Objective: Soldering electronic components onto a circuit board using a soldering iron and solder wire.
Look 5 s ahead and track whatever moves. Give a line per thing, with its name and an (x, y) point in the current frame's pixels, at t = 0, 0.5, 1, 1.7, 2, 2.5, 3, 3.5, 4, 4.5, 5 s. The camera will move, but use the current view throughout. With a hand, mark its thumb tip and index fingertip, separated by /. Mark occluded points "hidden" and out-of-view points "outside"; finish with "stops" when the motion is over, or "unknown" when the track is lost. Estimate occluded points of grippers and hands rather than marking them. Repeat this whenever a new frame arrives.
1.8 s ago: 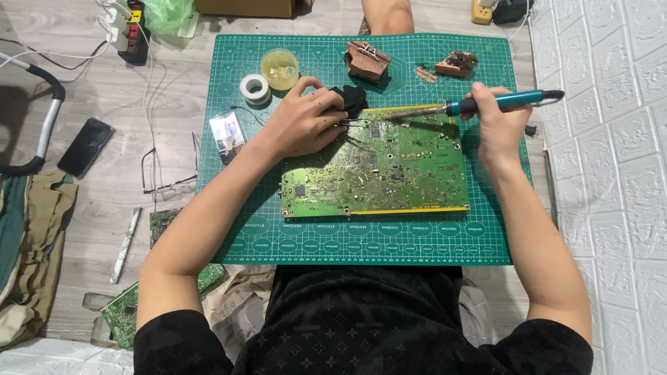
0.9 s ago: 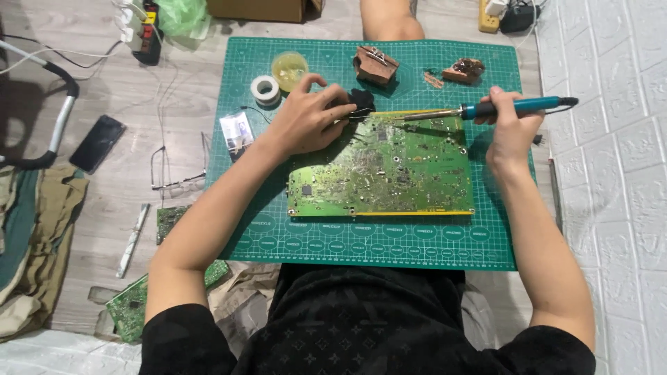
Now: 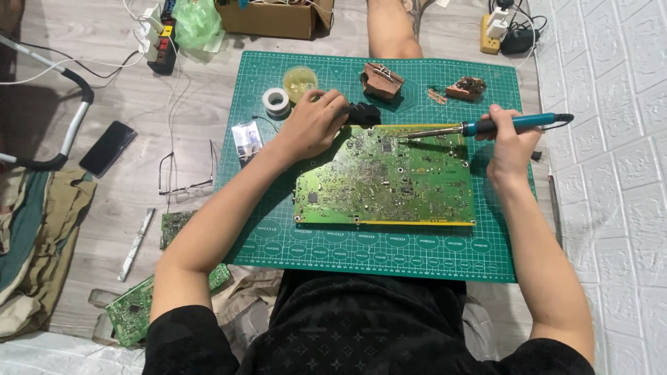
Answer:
teal-handled soldering iron: (478, 128) (475, 131) (473, 128) (482, 123) (491, 120) (488, 121) (489, 119) (485, 122) (488, 127) (484, 127) (475, 132)
left hand: (347, 116)/(342, 111) (345, 109)/(342, 107) (350, 113)/(348, 109) (350, 116)/(351, 109) (352, 115)/(351, 111) (348, 113)/(349, 107) (348, 113)/(347, 107) (349, 115)/(347, 111) (352, 114)/(353, 107) (357, 122)/(361, 108) (358, 119)/(358, 110)
right hand: (493, 105)/(490, 120) (490, 108)/(486, 121) (490, 108)/(486, 117) (500, 105)/(496, 108) (508, 103)/(504, 110) (509, 105)/(503, 113) (510, 102)/(504, 109) (502, 104)/(498, 107) (506, 107)/(504, 110) (504, 106)/(499, 112) (490, 110)/(490, 123)

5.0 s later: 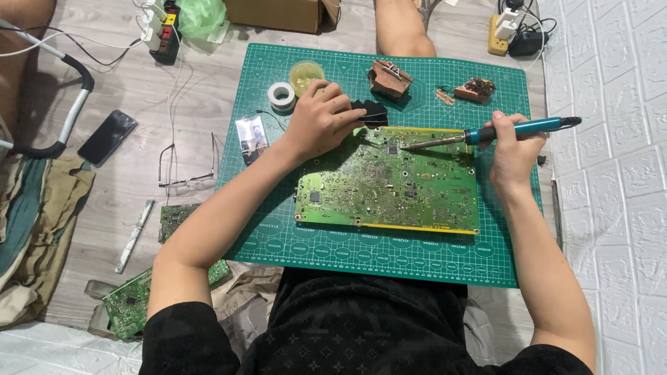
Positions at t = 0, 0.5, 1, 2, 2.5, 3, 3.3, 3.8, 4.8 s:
teal-handled soldering iron: (482, 135) (482, 133) (484, 133) (484, 134) (487, 134) (485, 133) (486, 133) (488, 134) (495, 130)
right hand: (498, 114)/(497, 127) (499, 112)/(497, 124) (502, 112)/(498, 123) (503, 112)/(500, 123) (507, 112)/(501, 121) (505, 111)/(501, 121) (506, 112)/(501, 123) (513, 110)/(505, 122) (511, 106)/(505, 121)

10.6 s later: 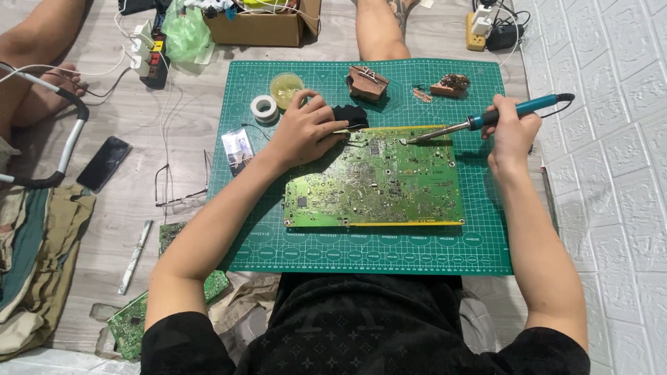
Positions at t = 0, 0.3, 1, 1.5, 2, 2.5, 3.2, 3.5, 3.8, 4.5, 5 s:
teal-handled soldering iron: (484, 120) (484, 120) (480, 120) (473, 121) (469, 124) (465, 124) (461, 126) (462, 125) (463, 126) (466, 126) (460, 128)
metal tweezers: (347, 129) (347, 129) (348, 131) (350, 133) (356, 140) (367, 149) (367, 149) (364, 146) (359, 143) (363, 148) (366, 157)
left hand: (347, 131)/(347, 123) (347, 130)/(346, 123) (347, 131)/(347, 126) (348, 134)/(350, 129) (356, 141)/(358, 132) (367, 151)/(369, 145) (365, 148)/(367, 144) (363, 145)/(363, 140) (355, 142)/(357, 136) (358, 148)/(359, 142) (365, 157)/(365, 151)
right hand: (500, 97)/(492, 111) (499, 97)/(491, 109) (498, 95)/(490, 110) (492, 96)/(484, 113) (484, 97)/(477, 113) (481, 100)/(477, 114) (473, 100)/(468, 118) (477, 99)/(472, 117) (478, 100)/(473, 117) (482, 100)/(477, 117) (473, 102)/(468, 119)

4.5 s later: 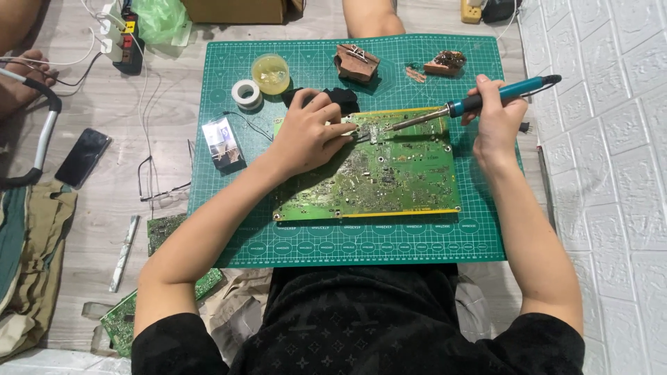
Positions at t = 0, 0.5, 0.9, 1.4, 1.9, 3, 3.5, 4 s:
metal tweezers: (355, 132) (360, 142) (357, 137) (358, 137) (359, 137) (362, 143) (355, 152) (349, 153)
left hand: (351, 132)/(352, 127) (358, 142)/(358, 135) (354, 137)/(355, 130) (357, 137)/(358, 130) (357, 138)/(357, 131) (359, 144)/(361, 138) (354, 153)/(354, 146) (347, 154)/(346, 144)
right hand: (482, 77)/(477, 95) (473, 78)/(467, 98) (477, 77)/(471, 97) (478, 78)/(474, 96) (482, 77)/(477, 93) (480, 77)/(477, 95) (467, 84)/(466, 102) (475, 80)/(473, 99)

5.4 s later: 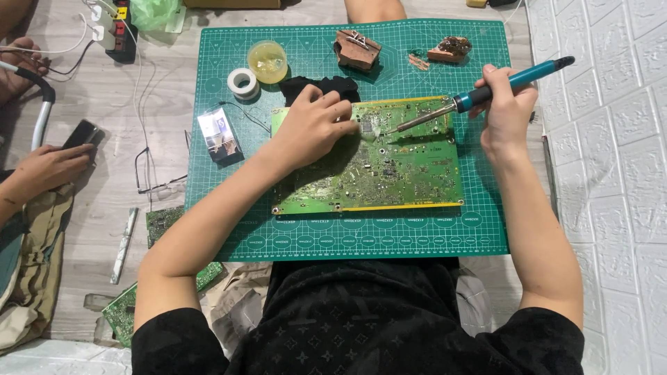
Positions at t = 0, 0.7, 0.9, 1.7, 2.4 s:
metal tweezers: (360, 125) (365, 118) (362, 118) (372, 122) (352, 109)
left hand: (347, 124)/(353, 123) (359, 119)/(361, 110) (354, 115)/(356, 110) (366, 121)/(370, 118) (346, 113)/(349, 103)

